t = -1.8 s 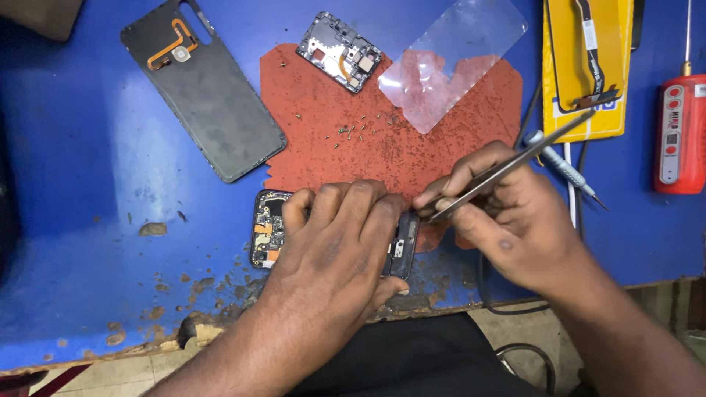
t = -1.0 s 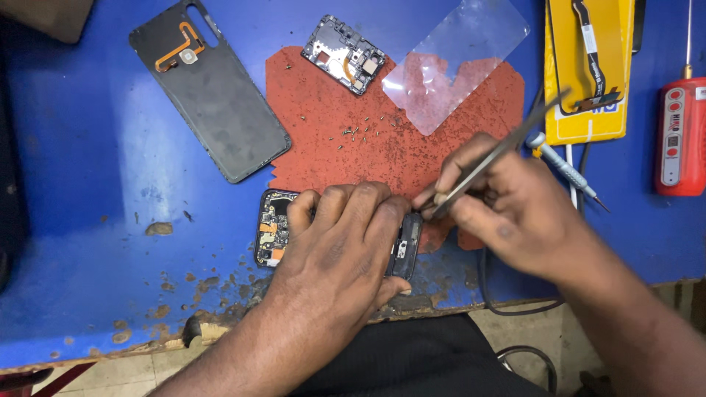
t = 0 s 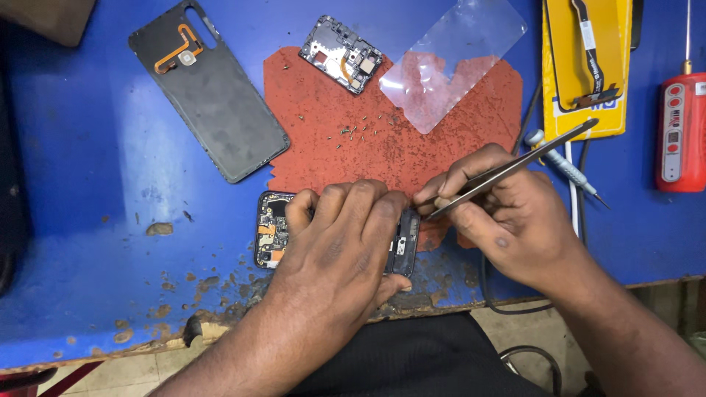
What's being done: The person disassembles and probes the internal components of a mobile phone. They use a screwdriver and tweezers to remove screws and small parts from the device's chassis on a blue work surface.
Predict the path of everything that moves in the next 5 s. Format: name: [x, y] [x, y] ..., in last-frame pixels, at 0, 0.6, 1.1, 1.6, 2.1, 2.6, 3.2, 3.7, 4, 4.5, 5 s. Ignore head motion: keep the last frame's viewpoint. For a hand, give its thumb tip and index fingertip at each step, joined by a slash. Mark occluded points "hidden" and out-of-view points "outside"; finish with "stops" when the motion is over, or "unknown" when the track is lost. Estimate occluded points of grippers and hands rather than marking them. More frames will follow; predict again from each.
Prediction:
metal tweezers: [510, 169] [477, 137] [477, 138] [454, 135] [428, 137] [436, 141] [433, 140] [517, 190] [495, 178] [485, 166] [465, 165]
left hand: [404, 292]/[400, 198] [406, 293]/[406, 199] [399, 294]/[409, 207] [404, 293]/[413, 209] [404, 295]/[412, 209] [404, 293]/[413, 208] [403, 294]/[418, 218] [401, 295]/[420, 212] [404, 296]/[421, 214] stops
right hand: [453, 206]/[449, 191] [452, 188]/[439, 170] [445, 188]/[436, 172] [446, 191]/[439, 181] [432, 182]/[410, 177] [434, 190]/[416, 183] [433, 183]/[413, 179] [462, 223]/[460, 208] [452, 214]/[443, 202] [454, 203]/[440, 196] [449, 202]/[431, 197]

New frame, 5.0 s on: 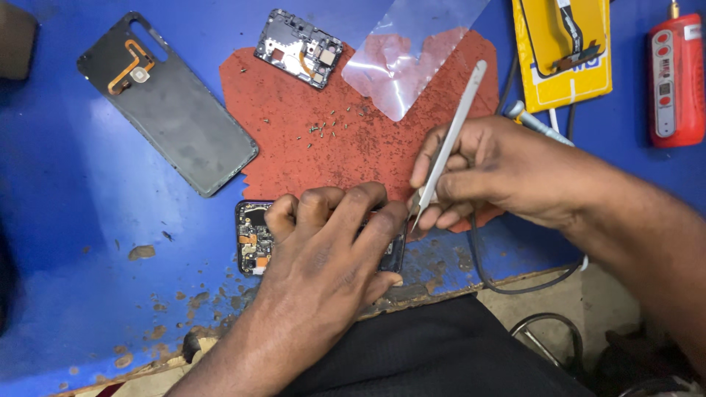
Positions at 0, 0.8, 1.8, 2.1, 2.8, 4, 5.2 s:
metal tweezers: [448, 146] [466, 151] [464, 108] [504, 180] [406, 208] [451, 183] [487, 181]
black loudspeaker module: [393, 247] [393, 247] [393, 247] [393, 247] [393, 247] [395, 255] [409, 244]
left hand: [397, 284]/[402, 208] [397, 288]/[400, 209] [400, 288]/[403, 213] [397, 296]/[398, 213] [387, 299]/[369, 222] [383, 297]/[366, 213] [383, 292]/[366, 208]
right hand: [435, 187]/[416, 183] [439, 204]/[422, 197] [449, 160]/[432, 158] [464, 238]/[472, 214] [421, 225]/[434, 211] [431, 210]/[443, 205] [462, 206]/[465, 204]

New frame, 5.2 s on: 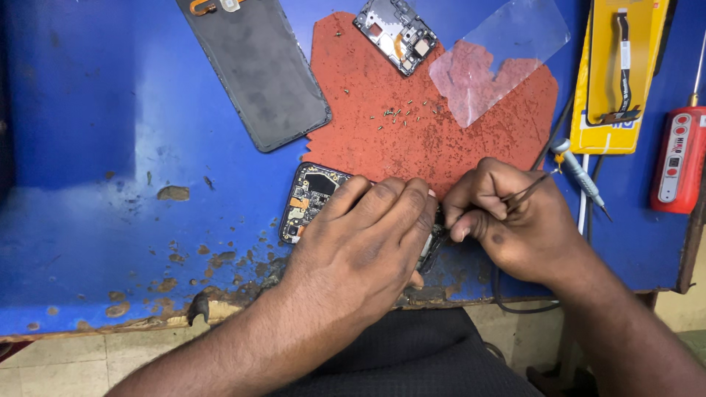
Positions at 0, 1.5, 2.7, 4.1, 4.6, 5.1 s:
opened smartphone: [362, 219] [373, 219] [403, 219] [432, 228] stops
metal tweezers: [516, 197] [509, 281] [665, 241] outside outside [671, 175]
black loudspeaker module: [435, 240] [451, 243] [532, 227] [539, 212] [524, 227] [527, 94]
left hand: [417, 281]/[425, 196] [418, 283]/[428, 197] [438, 290]/[455, 189] [535, 241]/[529, 217] [513, 238]/[522, 224] [503, 99]/[511, 93]
right hand: [481, 216]/[496, 213] [440, 283]/[499, 246] [525, 264]/[588, 244] [551, 223]/[594, 225] [539, 230]/[594, 251] [651, 190]/[650, 203]

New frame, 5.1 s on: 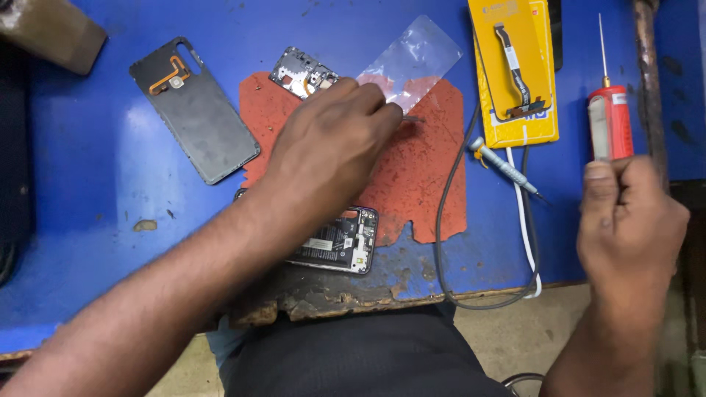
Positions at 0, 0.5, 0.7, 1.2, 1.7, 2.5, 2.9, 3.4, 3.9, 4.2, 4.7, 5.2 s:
opened smartphone: [306, 233] [306, 233] [302, 235] [298, 231] [297, 230] [306, 229] [306, 230] [311, 230] [311, 228] [311, 224] [307, 220] [295, 221]
metal tweezers: [603, 160] [551, 176] [528, 170] stops
black loudspeaker module: [406, 121] [382, 135] stops
light blue precision screwdriver: [507, 170] [507, 170] [500, 174] [538, 184] [498, 197] [570, 205] [491, 183] [566, 202] [563, 205] [532, 198] [482, 207] [361, 257]
left hand: [381, 130]/[387, 123] [314, 225]/[312, 189] [319, 280]/[314, 206] [318, 277]/[310, 200] [320, 278]/[304, 197] [273, 282]/[254, 207] [272, 285]/[251, 211] [276, 285]/[252, 211] [281, 284]/[255, 207] [294, 279]/[264, 203] [300, 278]/[271, 196] [292, 272]/[265, 197]
right hand: [594, 177]/[605, 191] [551, 198]/[560, 185] [510, 191]/[514, 173] [565, 197]/[548, 182] [507, 202]/[503, 189] [581, 217]/[580, 211] [517, 204]/[497, 173] [578, 204]/[567, 203] [581, 222]/[577, 216] [553, 213]/[559, 202] [484, 227]/[482, 225] [363, 259]/[349, 238]

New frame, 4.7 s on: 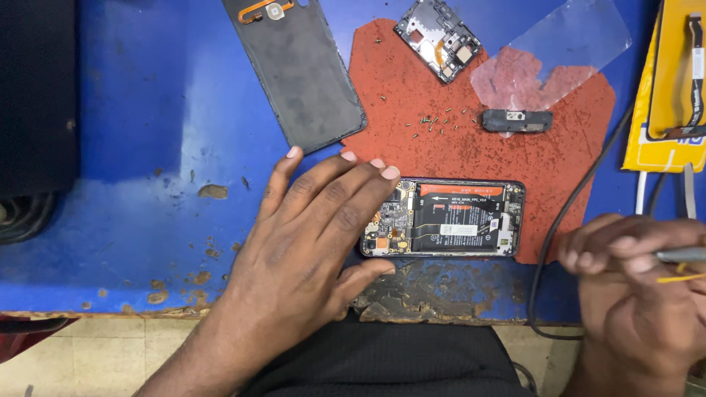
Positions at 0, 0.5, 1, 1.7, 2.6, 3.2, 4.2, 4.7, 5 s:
opened smartphone: [441, 218] [434, 217] [430, 213] [428, 213] [436, 214] [437, 213] [440, 212] stops
light blue precision screwdriver: [678, 256] [516, 282] [439, 302] [447, 204] [439, 194] [498, 181] [435, 229] [573, 224] [687, 193]
left hand: [391, 272]/[388, 172] [383, 263]/[380, 171] [373, 265]/[385, 212] [372, 262]/[383, 217] [376, 262]/[382, 219] [377, 262]/[381, 221] [381, 260]/[389, 215] [380, 258]/[387, 219] [382, 262]/[389, 211]
right hand: [633, 264]/[627, 259] [467, 265]/[460, 239] [425, 276]/[403, 246] [437, 220]/[423, 186] [431, 217]/[427, 170] [483, 195]/[477, 172] [424, 255]/[423, 207] [523, 247]/[528, 236] [646, 204]/[657, 188]

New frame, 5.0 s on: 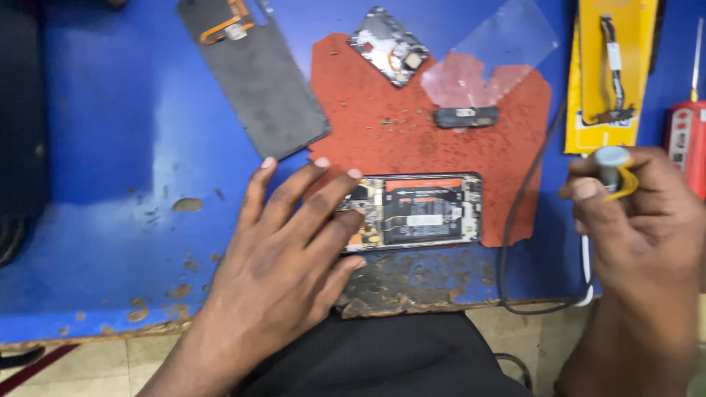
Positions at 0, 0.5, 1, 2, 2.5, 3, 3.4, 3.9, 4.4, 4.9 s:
opened smartphone: [408, 212] [398, 206] [459, 173] [471, 173] [481, 193] [473, 185] [416, 143] [407, 141] [478, 194] [548, 176]
light blue precision screwdriver: [612, 171] [531, 194] [601, 222] [635, 212] stops
left hand: [356, 264]/[356, 215] [410, 253]/[426, 184] [431, 219]/[448, 153] [452, 204]/[462, 175] [465, 223]/[476, 178] [443, 193]/[462, 151] [345, 82]/[454, 84] [334, 106]/[441, 85] [272, 165]/outside [581, 181]/[591, 112]
right hand: [581, 184]/[587, 169] [515, 189]/[525, 161] [547, 214]/[571, 186] [524, 230]/[574, 171] [532, 215]/[604, 183] [555, 206]/[607, 178] [477, 228]/[502, 228] [478, 233]/[499, 186] [566, 206]/[591, 157] [572, 196]/[671, 175]

